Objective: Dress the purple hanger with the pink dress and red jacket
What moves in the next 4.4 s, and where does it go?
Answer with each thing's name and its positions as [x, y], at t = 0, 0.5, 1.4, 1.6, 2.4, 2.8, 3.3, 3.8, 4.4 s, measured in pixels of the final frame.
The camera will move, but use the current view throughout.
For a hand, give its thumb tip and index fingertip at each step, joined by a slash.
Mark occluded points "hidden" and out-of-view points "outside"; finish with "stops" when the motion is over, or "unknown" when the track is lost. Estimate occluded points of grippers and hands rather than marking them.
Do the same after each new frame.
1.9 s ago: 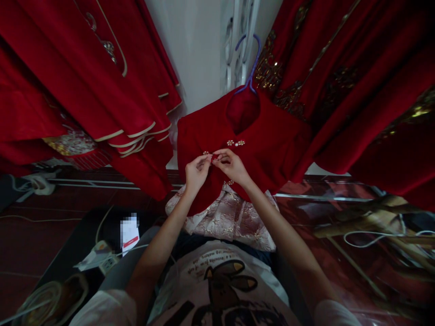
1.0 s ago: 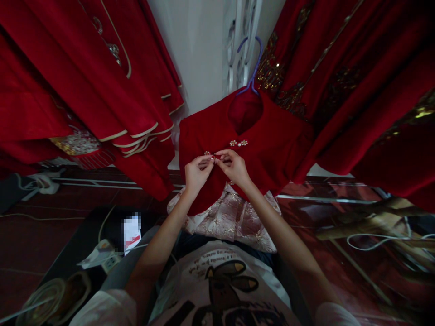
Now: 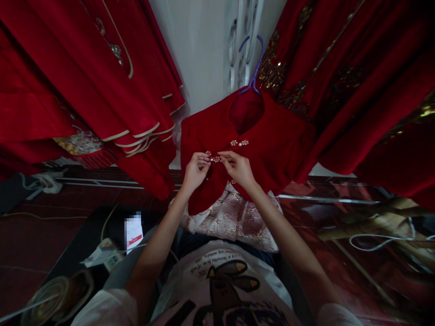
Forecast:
left hand: [209, 165]/[208, 159] [215, 186]/[211, 182] [219, 191]/[218, 187] [220, 190]/[218, 186] [217, 188]/[217, 184] [217, 188]/[216, 185] [218, 189]/[218, 184] [212, 180]/[212, 178] [220, 188]/[220, 186]
right hand: [222, 160]/[218, 155] [234, 186]/[235, 184] [224, 188]/[220, 184] [224, 185]/[220, 183] [222, 185]/[219, 184] [221, 187]/[217, 185] [223, 184]/[218, 183] [229, 179]/[225, 178] [225, 186]/[224, 183]

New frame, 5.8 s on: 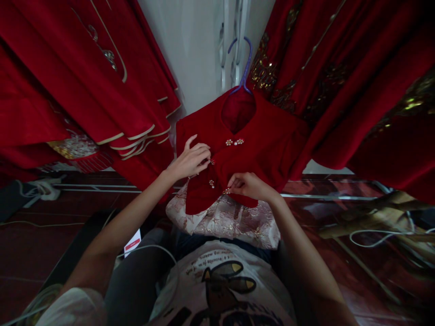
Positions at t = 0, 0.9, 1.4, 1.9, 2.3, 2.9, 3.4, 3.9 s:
red jacket: [238, 151] [240, 149] [237, 122] [240, 119] [237, 137] stops
pink brocade dress: [226, 219] [226, 219] [226, 219] [226, 219] [225, 189] [226, 195] [225, 199] [226, 201]
left hand: [208, 162]/[210, 162] [238, 143]/[236, 144] [216, 140]/[210, 144] unknown
right hand: [230, 190]/[229, 188] [241, 165]/[238, 164] [238, 134]/[260, 120] [281, 113]/[297, 112] [293, 115]/[293, 123] [302, 157]/[301, 158] [291, 161]/[288, 161] [318, 152]/[317, 149]

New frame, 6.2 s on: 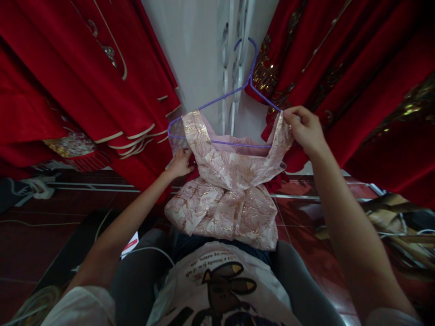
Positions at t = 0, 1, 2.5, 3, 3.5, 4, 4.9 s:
red jacket: [192, 168] [169, 157] [207, 132] [230, 122] [234, 120] [231, 138] [238, 139]
pink brocade dress: [228, 190] [228, 191] [227, 220] stops
left hand: [196, 164]/[195, 154] [180, 98]/[178, 107] [193, 128]/[193, 132] [183, 132]/[182, 136] [199, 150]/[200, 149] [221, 166]/[228, 160] [228, 154]/[229, 149]
right hand: [286, 115]/[283, 118] [289, 113]/[287, 114] [261, 104]/[269, 105] [331, 108]/[336, 99] [314, 151]/[318, 135] [234, 151]/[238, 143] [237, 149]/[236, 143]

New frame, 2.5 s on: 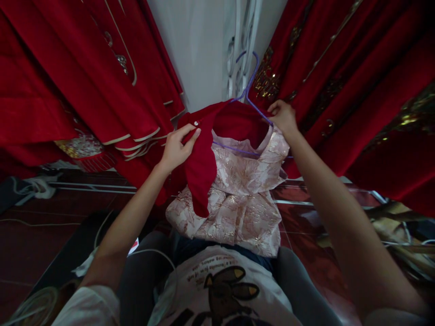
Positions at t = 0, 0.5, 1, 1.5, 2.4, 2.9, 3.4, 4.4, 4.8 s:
red jacket: [211, 136] [233, 126] [237, 125] [234, 142] [241, 144] [243, 142] [246, 140] [239, 156] [238, 155]
left hand: [199, 132]/[198, 136] [189, 136]/[188, 140] [203, 153]/[204, 152] [225, 169]/[231, 164] [231, 158]/[233, 152] [239, 154]/[238, 153] [241, 154]/[238, 154] [210, 167]/[209, 162] [213, 166]/[207, 161]
right hand: [264, 110]/[272, 111] [331, 116]/[336, 107] [315, 156]/[320, 141] [237, 155]/[241, 147] [240, 153]/[239, 147] [244, 152]/[243, 142] [244, 153]/[243, 142] [274, 169]/[281, 163] [238, 179]/[244, 172]

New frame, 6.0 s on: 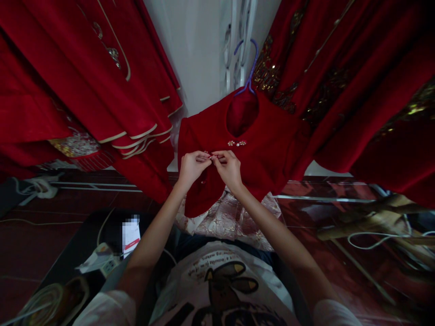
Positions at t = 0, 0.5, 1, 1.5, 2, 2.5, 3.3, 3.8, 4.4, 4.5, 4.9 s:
left hand: [211, 160]/[210, 157] [203, 173]/[204, 167] [211, 190]/[213, 186] [215, 192]/[218, 186] [216, 192]/[218, 185] [220, 189]/[219, 186] [203, 182]/[207, 179] [219, 190]/[218, 185] [219, 187]/[219, 186] [215, 179]/[216, 176] [211, 161]/[213, 159]
right hand: [215, 157]/[212, 155] [221, 165]/[223, 159] [230, 186]/[233, 177] [229, 188]/[228, 185] [223, 186]/[221, 182] [223, 185]/[222, 181] [230, 178]/[229, 175] [224, 187]/[226, 183] [223, 190]/[226, 186] [225, 191]/[228, 187] [231, 191]/[234, 187]

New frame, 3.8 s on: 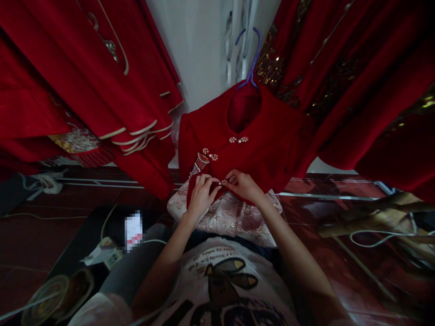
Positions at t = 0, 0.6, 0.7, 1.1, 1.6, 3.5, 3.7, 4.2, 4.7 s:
red jacket: [241, 148] [241, 147] [241, 147] [241, 148] [243, 148] [243, 117] [242, 126] [280, 192] [280, 192]
pink brocade dress: [229, 216] [229, 216] [229, 216] [229, 216] [229, 216] [229, 216] [233, 186] [231, 187] [230, 191]
left hand: [219, 187]/[219, 182] [219, 183]/[219, 183] [216, 176]/[217, 173] [212, 158]/[213, 155] [221, 151]/[226, 146] unknown
right hand: [225, 183]/[227, 180] [224, 186]/[227, 183] [226, 188]/[229, 184] [232, 188]/[235, 184] [234, 190]/[237, 186] [277, 120]/[295, 125] [293, 115]/[305, 114] [309, 119]/[303, 115] [305, 157]/[301, 157]

